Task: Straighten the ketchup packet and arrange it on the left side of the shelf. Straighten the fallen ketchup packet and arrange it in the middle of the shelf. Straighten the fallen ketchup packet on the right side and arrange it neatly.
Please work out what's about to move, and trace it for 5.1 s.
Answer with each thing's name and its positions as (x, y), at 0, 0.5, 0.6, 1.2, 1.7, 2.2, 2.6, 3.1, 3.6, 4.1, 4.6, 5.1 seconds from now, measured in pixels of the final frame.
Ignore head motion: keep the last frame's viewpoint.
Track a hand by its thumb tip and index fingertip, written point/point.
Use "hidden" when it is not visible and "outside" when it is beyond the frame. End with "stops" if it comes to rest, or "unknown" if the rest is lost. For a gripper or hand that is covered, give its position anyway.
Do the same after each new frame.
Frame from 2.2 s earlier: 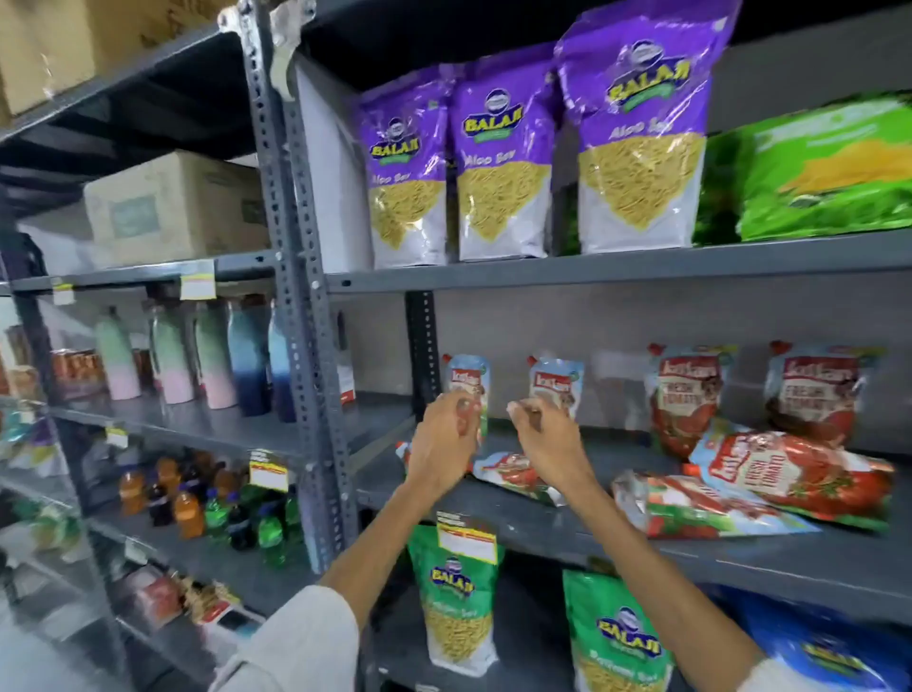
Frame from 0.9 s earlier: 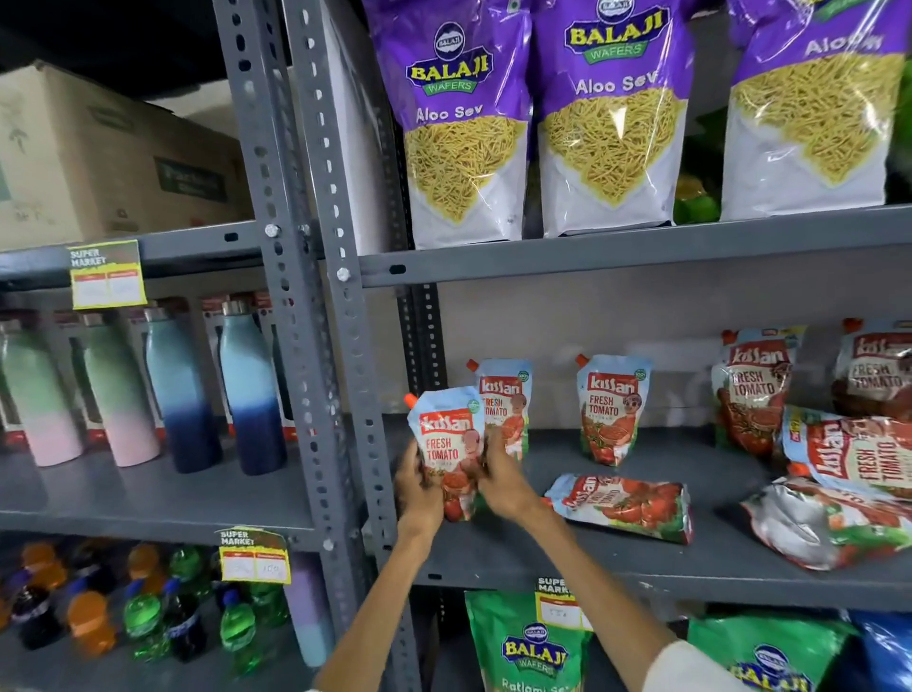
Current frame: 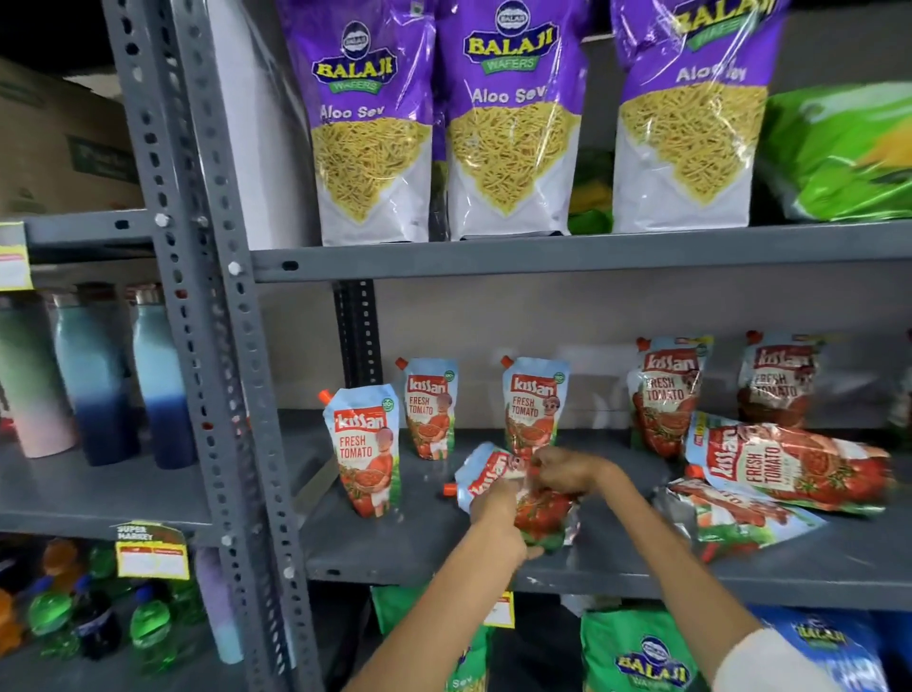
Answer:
small Kissan ketchup pouch: (516, 495) (491, 449) stops
large Kissan ketchup pouch: (734, 518) (734, 518) (734, 518) (702, 521) (723, 548) (681, 427) (650, 446) stops
large Kissan ketchup pouch: (787, 464) (787, 464) (787, 464) (787, 464) (787, 464) (787, 464) (787, 464) (758, 469) (800, 415) (816, 438) stops
left hand: (531, 478)/(530, 489) (485, 481)/(464, 445) (488, 486)/(466, 450) (680, 457)/(669, 462) (766, 532)/(734, 535) (722, 466)/(657, 409) (658, 486)/(618, 458) (802, 485)/(780, 503) (837, 428)/(812, 418) (835, 441)/(792, 421) outside outside
right hand: (528, 488)/(521, 474) (509, 463)/(513, 436) (511, 465)/(518, 437) (778, 515)/(789, 533) (765, 522)/(768, 535) (718, 457)/(715, 405) (676, 466)/(669, 419) (774, 443)/(772, 429) (863, 399)/(854, 387) (875, 439)/(869, 424) outside outside

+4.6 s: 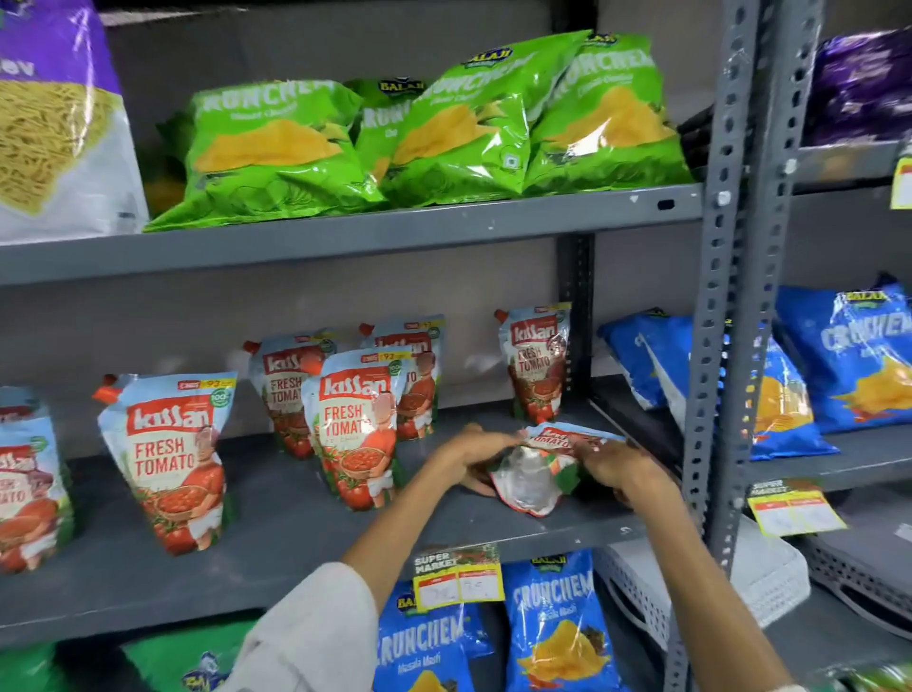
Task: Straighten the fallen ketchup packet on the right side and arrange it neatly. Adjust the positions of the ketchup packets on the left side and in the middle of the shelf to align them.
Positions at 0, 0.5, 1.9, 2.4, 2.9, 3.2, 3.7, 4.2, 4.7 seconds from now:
large Kissan ketchup pouch: (170, 461) (170, 461) (170, 461) (170, 461) (170, 461) (170, 461) (170, 461) (185, 460) (283, 440)
large Kissan ketchup pouch: (358, 427) (358, 427) (358, 427) (362, 427) (405, 422) (432, 417) (443, 418) stops
large Kissan ketchup pouch: (546, 467) (539, 416) (580, 392) (582, 399) stops
left hand: (531, 433)/(498, 444) (538, 435)/(515, 417) (581, 456)/(545, 413) (357, 460)/(321, 447) (402, 456)/(378, 442) (430, 452)/(406, 438) (296, 474)/(282, 462) (165, 515)/(148, 490) (263, 493)/(246, 476)
right hand: (579, 437)/(594, 448) (561, 408)/(559, 407) (601, 431)/(618, 411) (394, 457)/(408, 419) (406, 461)/(410, 429) (434, 459)/(444, 429) (341, 468)/(346, 472) (181, 524)/(201, 480) (288, 492)/(302, 457)

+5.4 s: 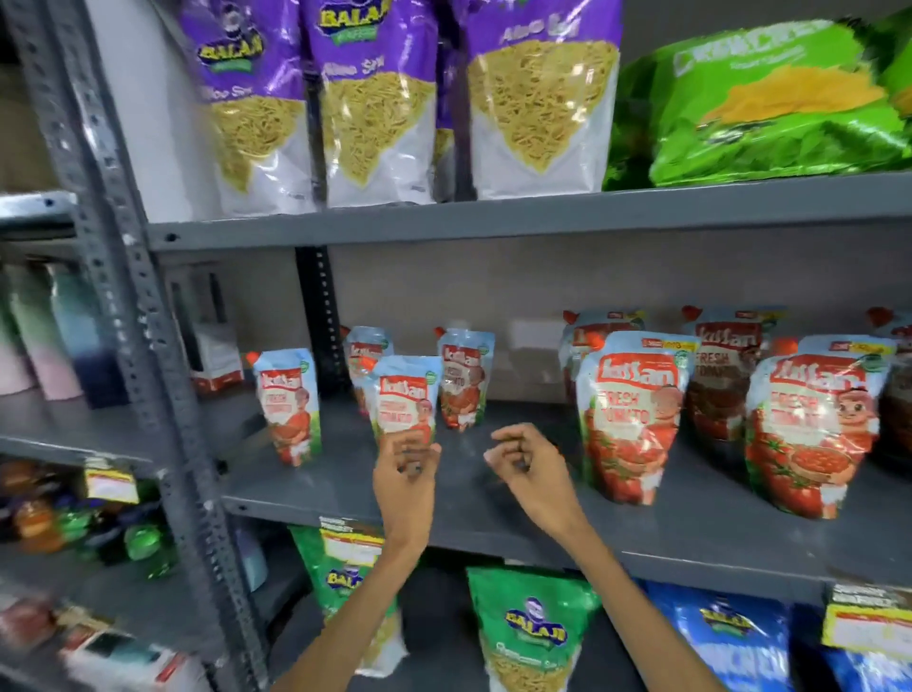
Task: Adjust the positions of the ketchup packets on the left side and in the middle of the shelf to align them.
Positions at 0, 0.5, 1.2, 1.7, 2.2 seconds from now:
small Kissan ketchup pouch: (289, 405) (289, 405) (289, 405) (289, 404) (327, 405)
small Kissan ketchup pouch: (403, 411) (405, 414) (447, 415) stops
left hand: (437, 448)/(426, 441) (392, 456)/(386, 427) (400, 451)/(391, 417) (271, 430)/(241, 409) (305, 436)/(305, 412)
right hand: (488, 458)/(494, 444) (381, 452)/(414, 416) (432, 427)/(466, 410) (285, 444)/(327, 410) (321, 444)/(339, 417)

